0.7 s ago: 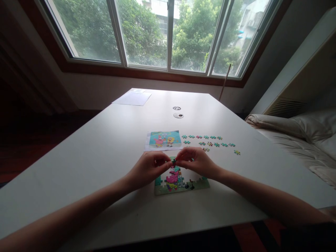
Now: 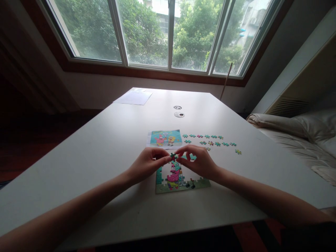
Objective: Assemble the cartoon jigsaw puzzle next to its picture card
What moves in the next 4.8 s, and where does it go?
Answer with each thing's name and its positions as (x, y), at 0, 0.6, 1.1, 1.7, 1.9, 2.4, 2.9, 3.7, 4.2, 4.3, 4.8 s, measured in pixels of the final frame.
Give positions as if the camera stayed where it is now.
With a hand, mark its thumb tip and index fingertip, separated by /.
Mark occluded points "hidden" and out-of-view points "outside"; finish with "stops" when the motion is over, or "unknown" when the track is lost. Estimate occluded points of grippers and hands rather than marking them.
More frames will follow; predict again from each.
teal and pink puzzle piece: (174, 156) (172, 154) (174, 156) (168, 156) (162, 157) (164, 173) stops
left hand: (172, 159)/(171, 161) (171, 157)/(171, 160) (170, 159)/(171, 156) (164, 159)/(166, 154) (159, 160)/(161, 155) (161, 175)/(163, 171) (152, 176)/(160, 178) (151, 175)/(161, 179) (151, 176)/(161, 178) (151, 176)/(160, 179) (154, 177)/(161, 178)
right hand: (177, 160)/(176, 155) (178, 158)/(179, 158) (179, 157)/(179, 158) (179, 157)/(179, 158) (180, 158)/(180, 160) (175, 169)/(173, 169) (170, 179)/(166, 175) (170, 179)/(166, 175) (179, 173)/(175, 169) (181, 173)/(178, 170) (181, 174)/(179, 172)

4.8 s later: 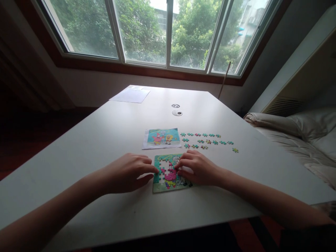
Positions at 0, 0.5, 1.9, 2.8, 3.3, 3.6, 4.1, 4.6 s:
teal puzzle piece with pink tip: (187, 146) (187, 146) (173, 156) (170, 151) (171, 151) (171, 152) (170, 153) (165, 165)
left hand: (151, 176)/(158, 177) (152, 175)/(160, 175) (166, 160)/(166, 163) (169, 155)/(168, 157) (166, 155)/(167, 149) (167, 157)/(168, 152) (166, 155)/(166, 155) (161, 160)/(161, 162)
right hand: (178, 173)/(177, 171) (197, 140)/(195, 141) (176, 158)/(174, 152) (174, 155)/(174, 155) (176, 154)/(175, 154) (176, 155)/(175, 155) (176, 154)/(175, 154) (176, 160)/(173, 160)

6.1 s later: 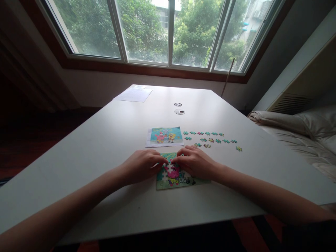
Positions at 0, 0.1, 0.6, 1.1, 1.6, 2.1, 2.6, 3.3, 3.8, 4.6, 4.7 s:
pink and green puzzle piece: (200, 133) (200, 133) (200, 133) (200, 133) (199, 133) (196, 132) (173, 157) (171, 148) (174, 149) (167, 172) (167, 172)
left hand: (160, 164)/(168, 166) (161, 163)/(168, 166) (159, 162)/(166, 165) (158, 163)/(166, 165) (159, 162)/(166, 166) (160, 158)/(165, 160) (172, 160)/(170, 163) (171, 152)/(170, 154) (168, 155)/(169, 156) (157, 172)/(163, 174) (157, 172)/(163, 174)
right hand: (178, 164)/(172, 164) (178, 164)/(172, 163) (204, 134)/(202, 132) (203, 134)/(200, 133) (202, 134)/(200, 133) (197, 135)/(198, 134) (177, 155)/(175, 155) (175, 155)/(176, 147) (177, 154)/(178, 148) (174, 171)/(173, 165) (174, 170)/(172, 166)

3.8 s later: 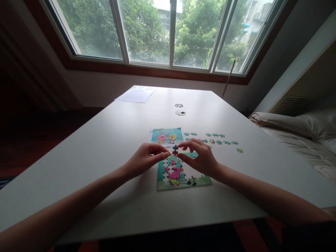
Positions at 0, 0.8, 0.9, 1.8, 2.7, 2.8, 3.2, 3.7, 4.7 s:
pink and green puzzle piece: (175, 150) (168, 173) stops
left hand: (169, 155)/(170, 157) (158, 172)/(164, 175) (158, 172)/(164, 175) (161, 175)/(171, 175) (158, 183)/(164, 157) (158, 183)/(164, 156) (157, 182)/(163, 157) stops
right hand: (178, 155)/(179, 149) (175, 171)/(173, 166) (174, 171)/(173, 167) (181, 167)/(178, 167) (208, 181)/(196, 151) (208, 182)/(196, 152) (207, 182)/(196, 152) (207, 182)/(196, 152) (218, 143)/(214, 138)

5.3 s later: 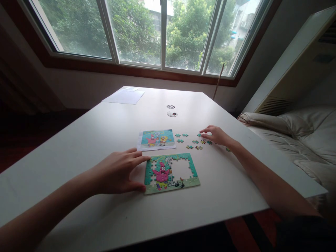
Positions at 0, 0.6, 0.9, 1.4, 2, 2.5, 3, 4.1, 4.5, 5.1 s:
teal puzzle piece: (200, 135) (197, 134) (176, 144) (164, 157) (164, 156) (162, 157) (159, 158) (193, 133) stops
left hand: (144, 186)/(152, 159) (147, 184)/(153, 160) (156, 163)/(155, 165) (164, 161)/(163, 163) (162, 159)/(162, 160) (161, 156)/(160, 160) (152, 157)/(152, 158) (145, 166)/(148, 158) stops
right hand: (202, 136)/(200, 134) (198, 136)/(199, 135) (179, 147)/(177, 142) (167, 159)/(165, 152) (167, 160)/(166, 151) (166, 160)/(168, 156) (164, 159)/(164, 159) (195, 134)/(196, 135) (208, 129)/(209, 130) (220, 141)/(219, 141)

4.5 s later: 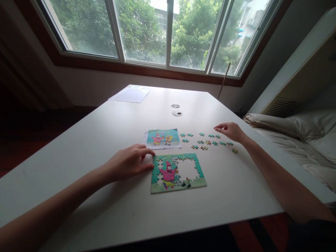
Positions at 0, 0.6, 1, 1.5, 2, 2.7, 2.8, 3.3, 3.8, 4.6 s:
teal puzzle piece: (223, 143) (223, 143) (224, 144) (204, 141) (168, 155) (165, 153) (164, 153) (161, 164) stops
left hand: (152, 165)/(155, 157) (154, 164)/(156, 156) (154, 164)/(156, 156) (156, 160)/(156, 160) (166, 161)/(166, 163) (165, 156)/(164, 159) (165, 156)/(164, 160) (150, 161)/(153, 162) (149, 167)/(154, 170) (150, 168)/(160, 169)
right hand: (215, 129)/(215, 130) (226, 142)/(226, 142) (225, 145)/(224, 144) (207, 145)/(205, 140) (171, 162)/(169, 150) (169, 160)/(167, 152) (168, 161)/(167, 154) (166, 164)/(166, 159) (165, 166)/(163, 161) (165, 165)/(161, 163)

